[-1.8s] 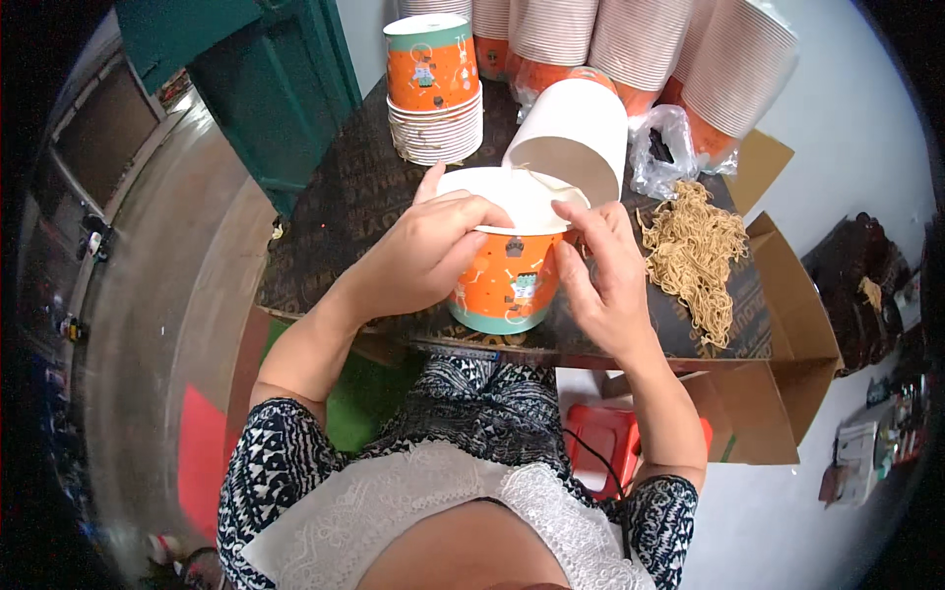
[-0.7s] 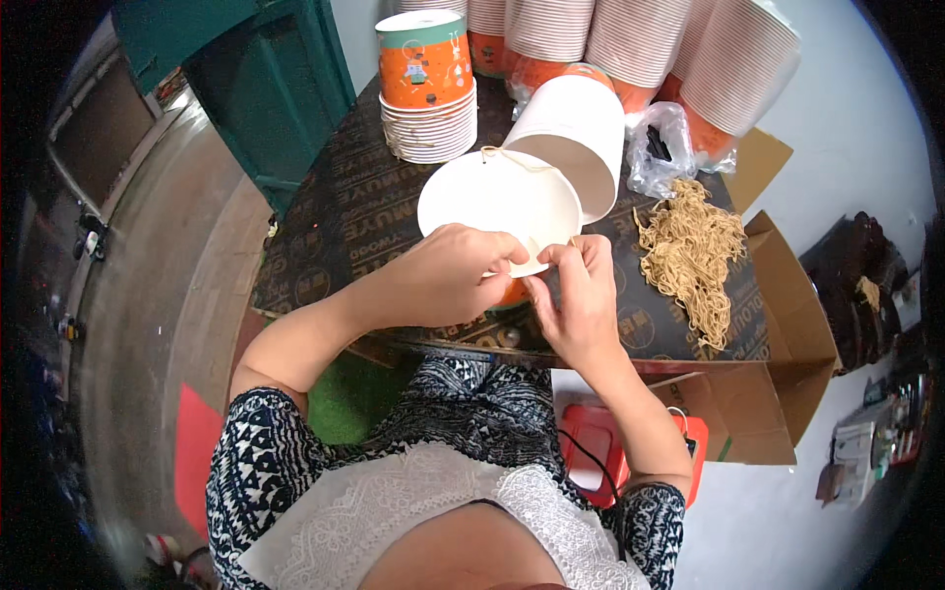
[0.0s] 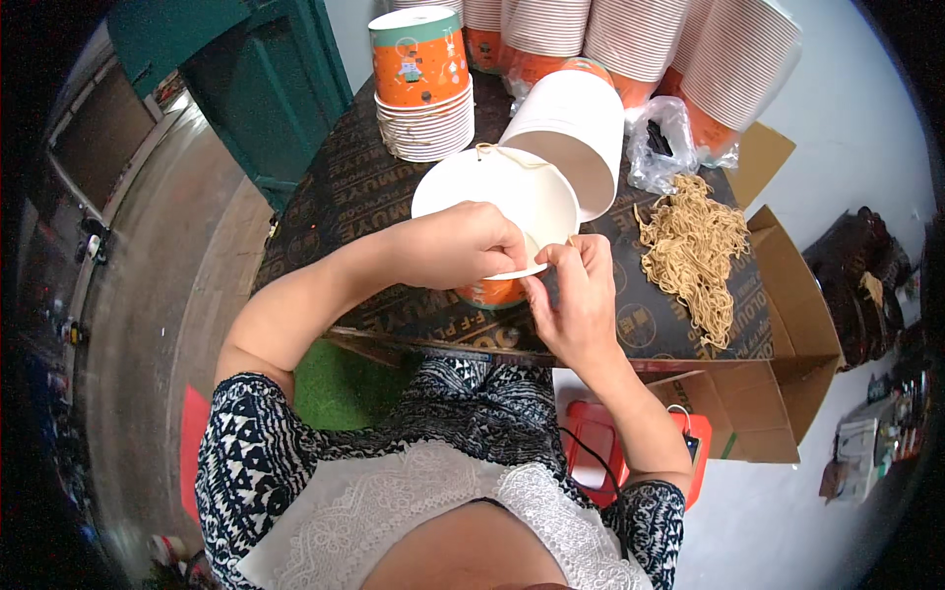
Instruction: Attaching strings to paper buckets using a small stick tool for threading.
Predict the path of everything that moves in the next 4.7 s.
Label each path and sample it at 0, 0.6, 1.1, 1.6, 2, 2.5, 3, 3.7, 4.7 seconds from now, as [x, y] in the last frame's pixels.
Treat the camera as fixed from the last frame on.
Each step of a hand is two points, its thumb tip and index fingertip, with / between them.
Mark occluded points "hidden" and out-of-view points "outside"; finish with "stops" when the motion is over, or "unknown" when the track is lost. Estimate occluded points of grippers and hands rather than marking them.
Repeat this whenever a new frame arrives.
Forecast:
tan twine string: [546, 165] [580, 237] [574, 265] [572, 278] [571, 263] [556, 280] [554, 279] [537, 284] [583, 250]
left hand: [505, 266]/[511, 267] [414, 167]/[417, 178] [388, 213]/[402, 179] [527, 320]/[527, 311] [472, 269]/[477, 244] [477, 281]/[478, 266] [486, 249]/[488, 241] [511, 271]/[508, 276] [527, 284]/[527, 284]
right hand: [531, 279]/[546, 259] [564, 279]/[566, 252] [591, 304]/[582, 275] [562, 331]/[565, 309] [542, 319]/[547, 313] [546, 311]/[553, 309] [544, 307]/[551, 309] [535, 294]/[543, 291] [571, 294]/[575, 293]

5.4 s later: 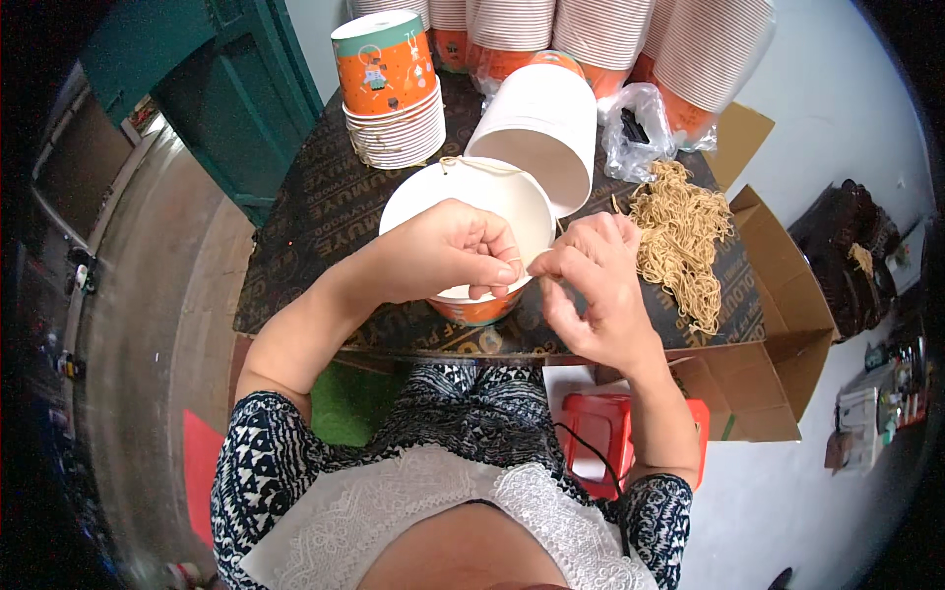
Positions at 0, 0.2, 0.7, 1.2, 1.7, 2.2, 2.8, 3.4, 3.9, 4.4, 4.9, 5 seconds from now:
tan twine string: [558, 230] [531, 271] [523, 266] [531, 259] [533, 258] [534, 249] [522, 243] [529, 260] [521, 250] [517, 243] [508, 241] [508, 241]
left hand: [511, 281]/[509, 279] [512, 284]/[510, 280] [510, 285]/[504, 273] [505, 282]/[503, 274] [507, 288]/[509, 279] [497, 292]/[497, 286] [500, 279]/[496, 275] [494, 269]/[485, 269] [507, 263]/[507, 259] [484, 270]/[486, 269] [490, 297]/[485, 291] [495, 299]/[485, 293]
right hand: [547, 293]/[541, 278] [530, 293]/[530, 271] [530, 292]/[538, 289] [524, 288]/[527, 274] [526, 299]/[532, 290] [531, 284]/[533, 278] [528, 288]/[524, 270] [521, 313]/[522, 304] [525, 305]/[527, 299] [526, 287]/[529, 288] stops

